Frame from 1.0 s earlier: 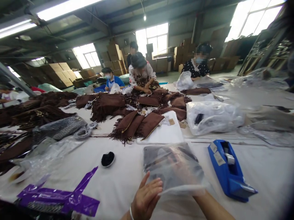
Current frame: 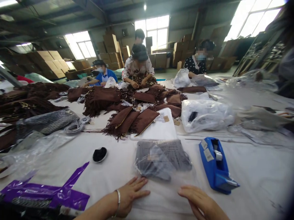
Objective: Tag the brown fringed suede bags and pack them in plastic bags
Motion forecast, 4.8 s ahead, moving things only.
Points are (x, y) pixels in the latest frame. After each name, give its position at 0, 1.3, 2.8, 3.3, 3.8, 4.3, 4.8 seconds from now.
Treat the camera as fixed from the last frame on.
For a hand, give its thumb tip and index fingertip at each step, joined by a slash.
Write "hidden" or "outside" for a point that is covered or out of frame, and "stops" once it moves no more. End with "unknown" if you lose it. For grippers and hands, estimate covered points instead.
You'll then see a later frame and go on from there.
clear plastic bag packed with a suede bag: (163, 160) (163, 179) (163, 169) (163, 171) (163, 173) (160, 172) (161, 171)
piece of clear tape: hidden hidden hidden (230, 181) (195, 171) (173, 159) hidden
left hand: (126, 208)/(150, 194) (130, 172)/(130, 176) (153, 170)/(150, 172) unknown
right hand: (194, 204)/(182, 195) (200, 197)/(192, 189) (241, 192)/(238, 191) (237, 181)/(244, 173) (201, 187)/(199, 167) (176, 167)/(172, 158) unknown

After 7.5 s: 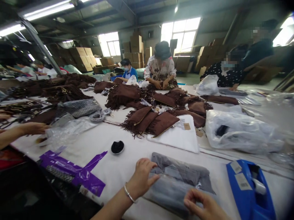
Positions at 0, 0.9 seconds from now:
clear plastic bag packed with a suede bag: (179, 182) (173, 179)
left hand: (160, 179)/(159, 173) (150, 173)/(149, 176)

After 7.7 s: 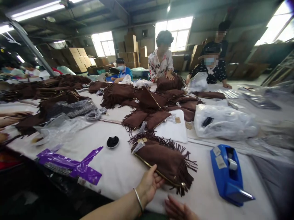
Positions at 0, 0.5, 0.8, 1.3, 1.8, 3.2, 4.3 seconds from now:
brown fringed suede bag: (162, 162) (172, 173) (167, 171) (165, 164) (164, 160) (160, 161) (165, 159)
left hand: (156, 166)/(160, 167) (171, 195)/(175, 200) (143, 173)/(145, 163) (134, 171)/(138, 167) (136, 148)/(137, 150) (143, 166)/(147, 162) (117, 176)/(118, 176)

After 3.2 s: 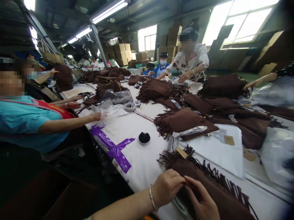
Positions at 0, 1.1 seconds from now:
left hand: (182, 184)/(187, 181) (148, 176)/(147, 175)
right hand: (186, 188)/(187, 177) (195, 197)/(183, 179)

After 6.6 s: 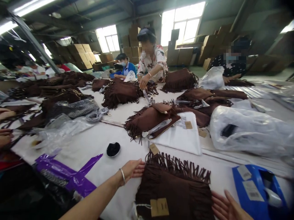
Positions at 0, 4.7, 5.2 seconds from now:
brown fringed suede bag: (174, 193) (190, 167) (190, 167)
empty clear plastic bag: hidden (179, 136) (178, 142)
left hand: (142, 158)/(145, 164) (172, 131)/(172, 132) (162, 130)/(162, 131)

